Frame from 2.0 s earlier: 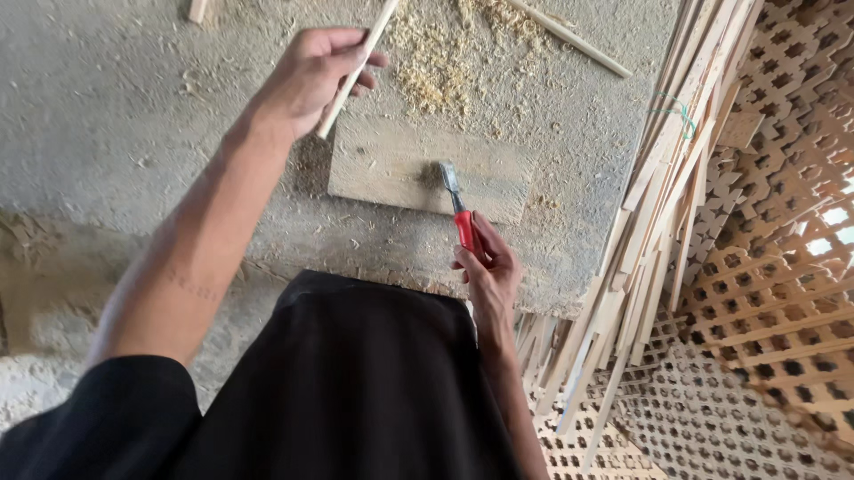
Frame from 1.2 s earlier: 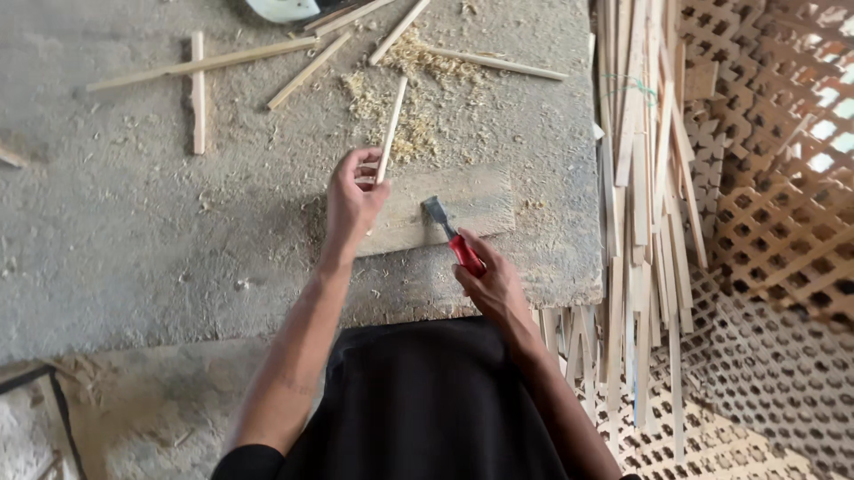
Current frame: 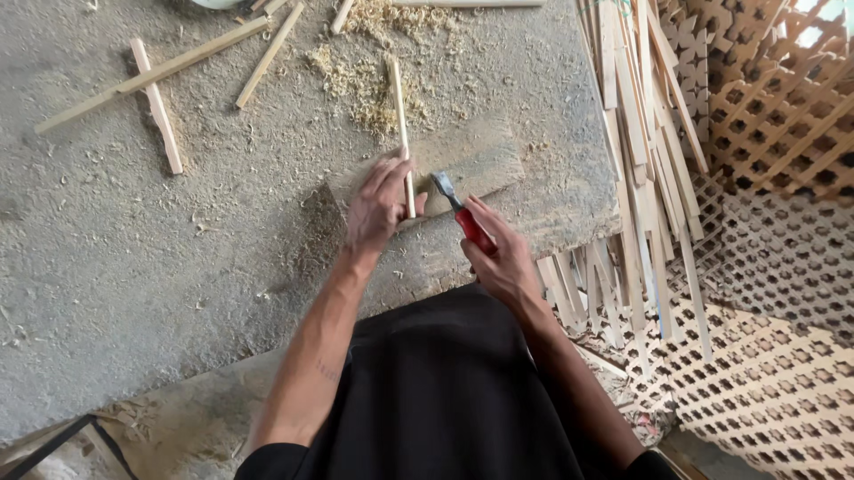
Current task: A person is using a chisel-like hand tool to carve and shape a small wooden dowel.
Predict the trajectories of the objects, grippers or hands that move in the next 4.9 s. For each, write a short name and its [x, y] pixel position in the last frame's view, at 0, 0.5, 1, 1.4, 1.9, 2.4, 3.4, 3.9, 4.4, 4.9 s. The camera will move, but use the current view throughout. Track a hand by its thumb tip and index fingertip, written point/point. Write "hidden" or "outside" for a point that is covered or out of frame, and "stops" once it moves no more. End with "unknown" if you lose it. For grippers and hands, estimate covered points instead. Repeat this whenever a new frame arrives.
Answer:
red-handled chisel: [460, 211] [420, 160] [432, 146] [439, 148] [431, 133] [427, 124] [418, 96] [421, 109] [422, 118] [425, 119]
left hand: [425, 196]/[409, 168] [415, 183]/[402, 169] [436, 181]/[421, 171] [430, 188]/[421, 161] [429, 180]/[420, 164] [427, 175]/[422, 166] [433, 186]/[422, 158] [428, 182]/[421, 160] [437, 187]/[425, 160] [425, 186]/[426, 161]
right hand: [466, 241]/[469, 201] [428, 186]/[428, 155] [435, 172]/[431, 141] [450, 171]/[444, 143] [440, 157]/[436, 130] [436, 144]/[430, 122] [426, 115]/[419, 96] [428, 128]/[421, 106] [431, 138]/[419, 115] [431, 144]/[425, 117]

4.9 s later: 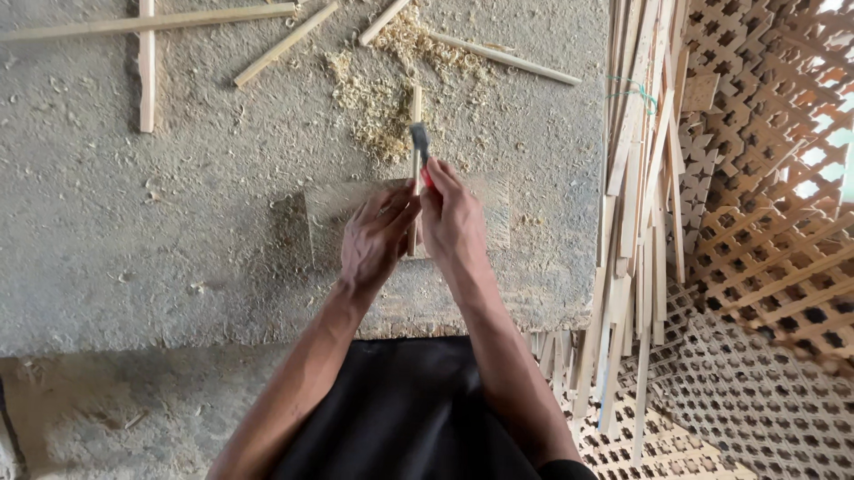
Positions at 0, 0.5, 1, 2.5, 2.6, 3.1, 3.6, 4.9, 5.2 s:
red-handled chisel: [426, 167] [427, 150] [429, 150] [429, 158] [428, 152] [432, 139] [431, 156] [426, 145] [424, 133]
left hand: [410, 226]/[417, 203] [414, 217]/[420, 203] [416, 220]/[419, 205] [416, 224]/[416, 203] [412, 216]/[416, 201] [411, 216]/[416, 203] [414, 227]/[415, 203] [406, 208]/[409, 200] [415, 212]/[406, 208]
right hand: [425, 194]/[427, 163] [429, 172]/[429, 147] [432, 172]/[430, 147] [430, 179]/[428, 156] [431, 172]/[429, 149] [434, 153]/[431, 135] [432, 175]/[430, 153] [429, 164]/[425, 146] [427, 146]/[425, 128]

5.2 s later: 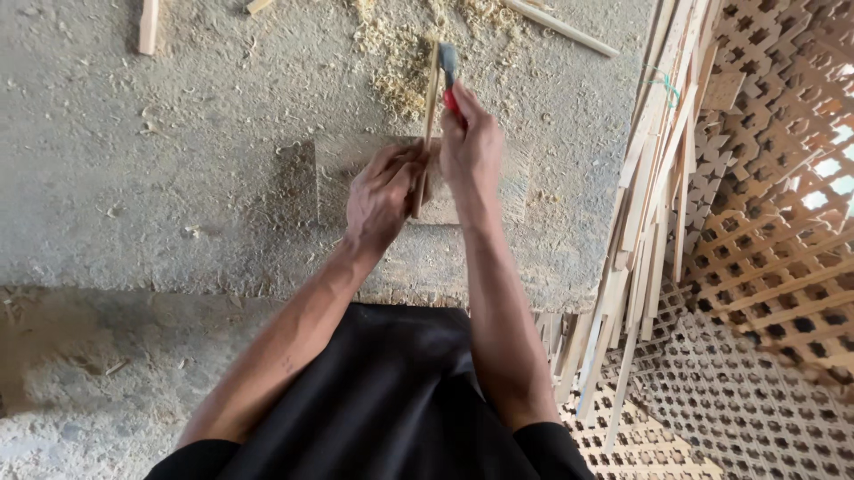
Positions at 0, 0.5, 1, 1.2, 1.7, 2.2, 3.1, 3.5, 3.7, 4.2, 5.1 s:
red-handled chisel: [450, 91] [449, 115] [446, 111] [447, 122] [453, 88] [451, 109] [444, 111] [445, 105] [445, 114] [450, 125] [452, 121]
right hand: [452, 105]/[452, 85] [451, 141]/[453, 115] [452, 131]/[448, 111] [449, 145]/[452, 118] [456, 110]/[456, 83] [452, 131]/[452, 103] [441, 137]/[445, 108] [439, 132]/[447, 104] [439, 141]/[447, 112] [444, 151]/[449, 120] [449, 148]/[453, 120]

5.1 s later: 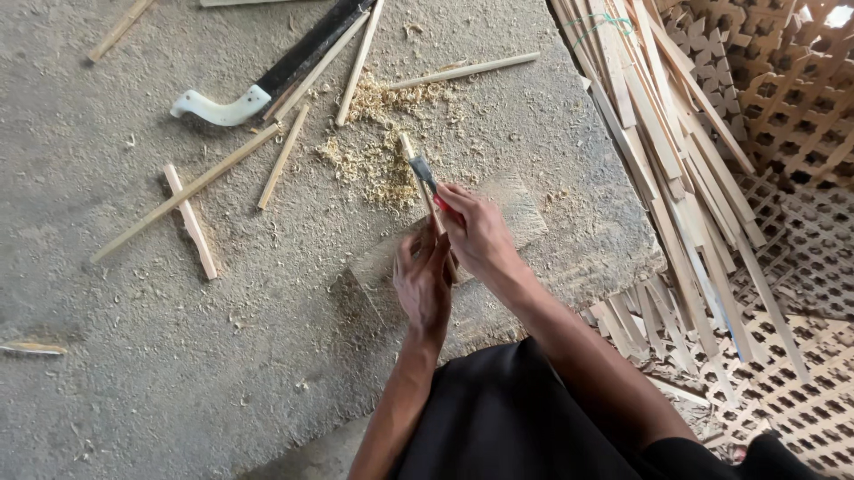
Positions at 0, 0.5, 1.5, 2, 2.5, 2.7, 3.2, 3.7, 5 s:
red-handled chisel: [435, 193] [431, 200] [424, 182] [418, 164] [438, 200] [432, 204] [434, 199] [434, 198] [431, 207]
right hand: [445, 214]/[436, 192] [439, 222]/[426, 194] [431, 208]/[419, 183] [429, 181]/[417, 163] [445, 223]/[437, 199] [437, 228]/[429, 200] [446, 216]/[434, 195] [442, 215]/[433, 193] [438, 225]/[429, 202]

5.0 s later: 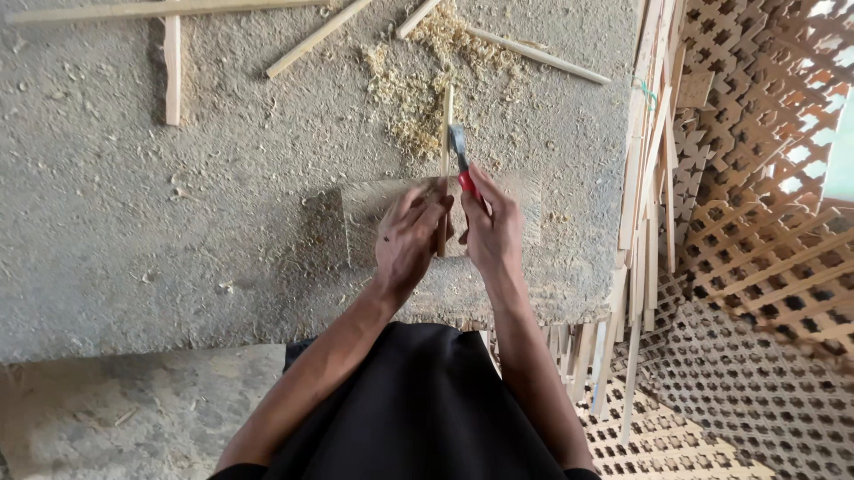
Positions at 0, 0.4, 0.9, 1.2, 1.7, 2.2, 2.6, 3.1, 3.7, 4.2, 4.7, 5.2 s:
short pale wooden dowel: [444, 169] [444, 170] [445, 169] [444, 170] [443, 170] [432, 182] [388, 190] [392, 186] [412, 171] [453, 155] [444, 158] [435, 152]
red-handled chisel: [464, 172] [461, 170] [460, 151] [466, 147] [481, 227] [491, 251] [485, 257] [479, 259] [478, 261] [476, 258] [487, 248] [457, 204]
left hand: [450, 215]/[448, 203] [449, 217]/[446, 205] [444, 214]/[444, 204] [438, 214]/[445, 205] [444, 215]/[444, 204] [429, 227]/[435, 209] [371, 267]/[354, 231] [339, 191]/[348, 185] [414, 65]/[412, 107] [444, 142]/[431, 111] [457, 251]/[458, 205] [443, 235]/[434, 201]
right hand: [464, 194]/[463, 167] [462, 191]/[462, 167] [458, 173]/[460, 149] [467, 162]/[464, 142] [475, 272]/[492, 224] [484, 295]/[505, 253] [471, 301]/[495, 253] [467, 299]/[485, 257] [467, 302]/[482, 257] [464, 300]/[483, 250] [481, 295]/[498, 246] [449, 238]/[457, 207]

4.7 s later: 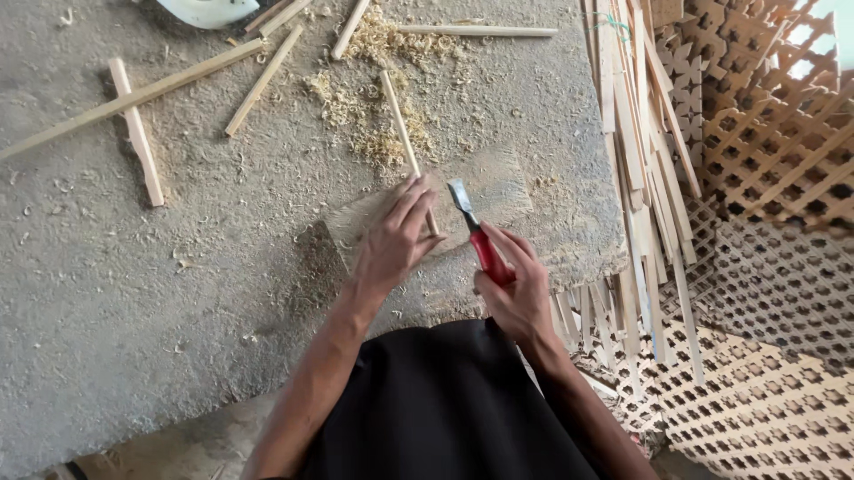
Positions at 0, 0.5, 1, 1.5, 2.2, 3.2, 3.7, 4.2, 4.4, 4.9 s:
short pale wooden dowel: [410, 155] [401, 152] [399, 150] [399, 148] [402, 147] [396, 143] stops
red-handled chisel: [475, 229] [431, 196] [426, 186] [425, 184] [418, 176] [410, 174] [413, 170] [414, 179] stops
left hand: [449, 240]/[436, 195] [432, 229]/[414, 198] [432, 223]/[409, 198] [422, 217]/[407, 203] [424, 220]/[412, 201] [420, 211]/[407, 204] stops
right hand: [482, 277]/[484, 224] [433, 231]/[431, 198] [431, 216]/[428, 187] [429, 215]/[426, 185] [422, 206]/[415, 175] [411, 201]/[409, 172] [418, 199]/[413, 168] [418, 208]/[414, 178] [417, 198]/[412, 171] [421, 204]/[415, 178]

